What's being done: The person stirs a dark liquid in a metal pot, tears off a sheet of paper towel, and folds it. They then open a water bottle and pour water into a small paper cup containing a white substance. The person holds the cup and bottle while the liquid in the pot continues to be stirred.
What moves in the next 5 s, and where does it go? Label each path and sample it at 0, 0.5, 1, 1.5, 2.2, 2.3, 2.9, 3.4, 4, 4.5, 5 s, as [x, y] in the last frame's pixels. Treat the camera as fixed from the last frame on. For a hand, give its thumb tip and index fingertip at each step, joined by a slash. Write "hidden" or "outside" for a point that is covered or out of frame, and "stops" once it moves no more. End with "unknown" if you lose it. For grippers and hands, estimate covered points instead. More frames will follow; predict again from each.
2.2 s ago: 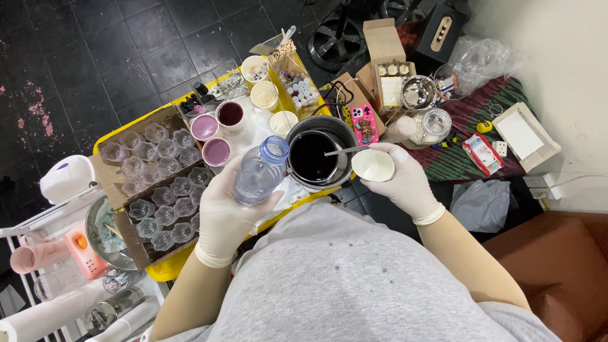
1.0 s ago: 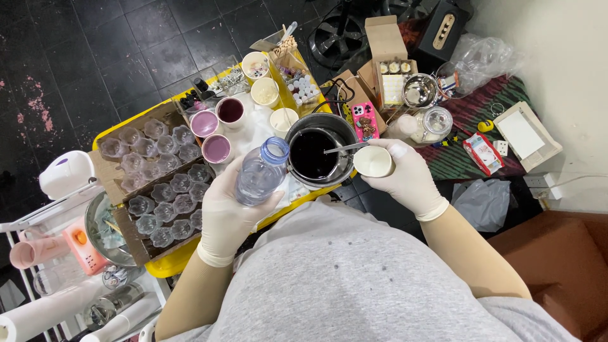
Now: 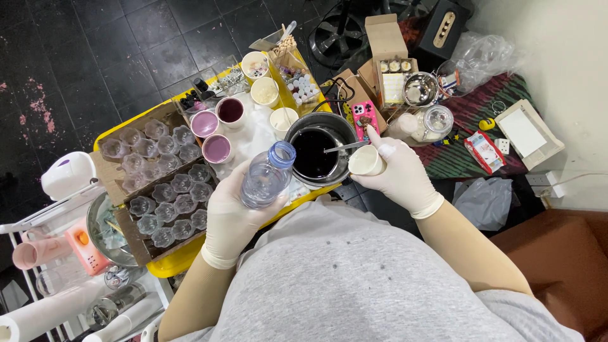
clear plastic water bottle: [267, 176] [268, 178] [267, 179] [266, 180] [295, 192] [295, 194] [292, 199] stops
small white paper cup: [367, 161] [362, 161] [356, 162] [360, 163] [350, 172] [346, 173] [341, 182] stops
left hand: [285, 198]/[268, 159] [287, 201]/[270, 160] [285, 203]/[269, 160] [285, 204]/[267, 160] [289, 217]/[286, 172] [287, 218]/[285, 172] [280, 224]/[277, 178] [274, 223]/[275, 181] [271, 224]/[274, 179] [267, 224]/[273, 177] [265, 223]/[274, 175]
right hand: [354, 178]/[368, 126] [350, 175]/[371, 121] [342, 172]/[378, 120] [347, 178]/[366, 126] [335, 196]/[338, 150] [333, 194]/[334, 151] [329, 203]/[331, 163] [327, 208]/[328, 167] stops

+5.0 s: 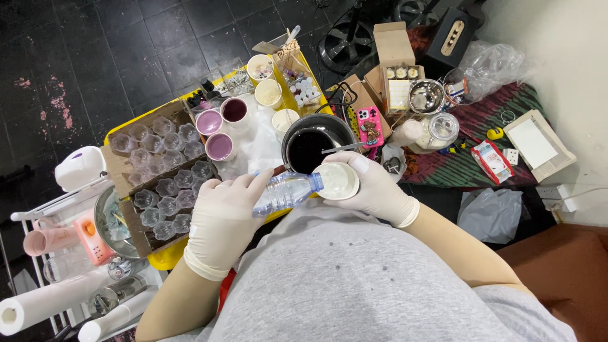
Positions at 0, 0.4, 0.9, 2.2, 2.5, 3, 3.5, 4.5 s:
clear plastic water bottle: [282, 193] [282, 191] [282, 190] [273, 180] stops
small white paper cup: [336, 181] [337, 180] [337, 180] [374, 165] [374, 163] [373, 161] [373, 160] [367, 162]
left hand: [259, 216]/[269, 169] [260, 216]/[271, 167] [260, 212]/[271, 165] [285, 202]/[268, 160] [280, 199]/[262, 157] [279, 197]/[261, 155] [278, 196]/[260, 154] [280, 199]/[267, 156]
right hand: [325, 204]/[325, 163] [324, 203]/[326, 162] [324, 202]/[326, 162] [361, 183]/[370, 148] [362, 179]/[370, 144] [363, 177]/[370, 143] [362, 178]/[368, 144] [354, 178]/[375, 119]

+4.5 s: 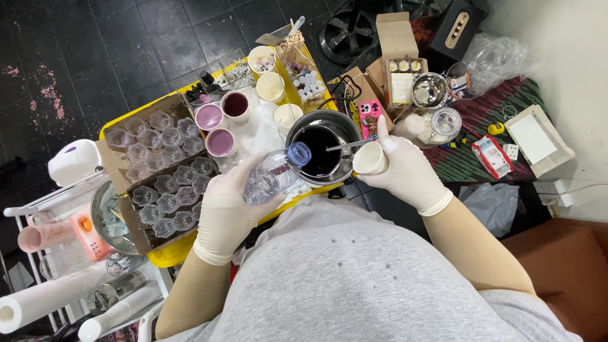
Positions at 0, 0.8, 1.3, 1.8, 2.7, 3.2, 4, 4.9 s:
clear plastic water bottle: [273, 175] [272, 175] [271, 174] [286, 178] [303, 178] stops
small white paper cup: [371, 159] [363, 157] [366, 156] [369, 168] [354, 173] [354, 175] stops
left hand: [283, 197]/[269, 153] [282, 197]/[269, 154] [282, 197]/[267, 153] [293, 200]/[278, 155] [277, 198]/[291, 154] [266, 188]/[293, 152] [266, 184]/[294, 153] [268, 182]/[293, 151]
right hand: [357, 176]/[379, 116] [348, 173]/[379, 102] [354, 180]/[373, 110] [354, 193]/[359, 146] [339, 194]/[343, 153] [340, 198]/[345, 154] stops

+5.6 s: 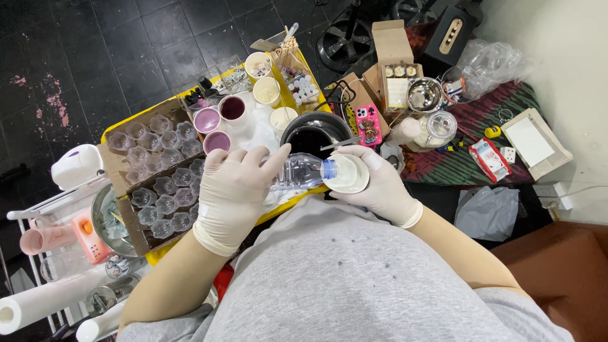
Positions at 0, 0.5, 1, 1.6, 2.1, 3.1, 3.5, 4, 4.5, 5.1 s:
clear plastic water bottle: [295, 172] [293, 167] [245, 153] [241, 152] [242, 152] [244, 153] [244, 152] [247, 154] stops
small white paper cup: [346, 174] [359, 174] [369, 166] [364, 159] [363, 155] [362, 152] [361, 151] [358, 153] stops
left hand: [265, 175]/[286, 147] [284, 191]/[286, 145] [259, 179]/[237, 131] [257, 174]/[232, 126] [260, 173]/[234, 125] [260, 175]/[239, 128] [260, 176]/[240, 129] [262, 175]/[244, 131] stops
right hand: [332, 197]/[336, 152] [344, 196]/[353, 151] [354, 185]/[365, 147] [352, 177]/[360, 141] [351, 172]/[360, 138] [350, 167]/[360, 133] [350, 168]/[358, 129] [348, 169]/[361, 120] [346, 170]/[361, 117] [346, 165]/[361, 111]

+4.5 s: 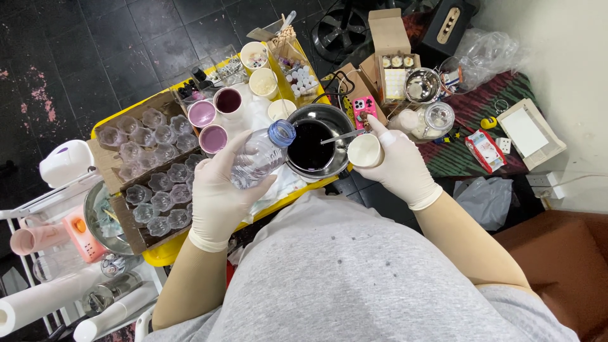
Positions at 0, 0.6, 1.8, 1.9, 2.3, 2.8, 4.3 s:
clear plastic water bottle: [258, 156] [261, 157] [264, 159] [264, 159] [265, 160] [256, 159] [106, 232]
small white paper cup: [365, 151] [363, 151] [358, 153] [357, 152] [364, 152] [373, 160] [249, 96]
left hand: [274, 178]/[255, 133] [274, 180]/[256, 134] [277, 182]/[259, 136] [277, 181]/[259, 136] [277, 182]/[259, 136] [274, 180]/[252, 136] [132, 244]/[105, 212]
right hand: [355, 169]/[370, 115] [355, 164]/[371, 109] [345, 169]/[372, 103] [341, 170]/[371, 102] [351, 175]/[379, 103] [358, 182]/[369, 135] [251, 111]/[243, 65]

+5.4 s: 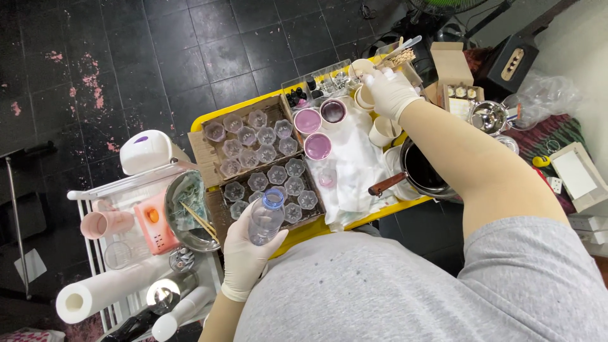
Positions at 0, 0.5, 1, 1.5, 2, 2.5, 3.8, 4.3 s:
clear plastic water bottle: [267, 217] [270, 215] [284, 218] [281, 232] [285, 236] [292, 238] [294, 233] [287, 239]
blue bottle cap: hidden hidden hidden hidden [360, 181] [360, 181] [343, 221] [319, 218]
folded white paper towel: [361, 198] [361, 198] [361, 198] [360, 185] [372, 185] [384, 189] [374, 206] [374, 206]
left hand: [286, 233]/[266, 201] [290, 231]/[273, 197] [296, 238]/[279, 196] [296, 253]/[278, 212] [300, 258]/[281, 217] [307, 259]/[290, 216] [305, 254]/[291, 214] [296, 260]/[282, 220]
right hand: [378, 101]/[364, 78] [380, 110]/[367, 80] [367, 211]/[365, 204] [349, 212]/[358, 200] [373, 196]/[383, 192] [374, 195]/[386, 205] [342, 220]/[338, 206] [323, 216]/[322, 193]

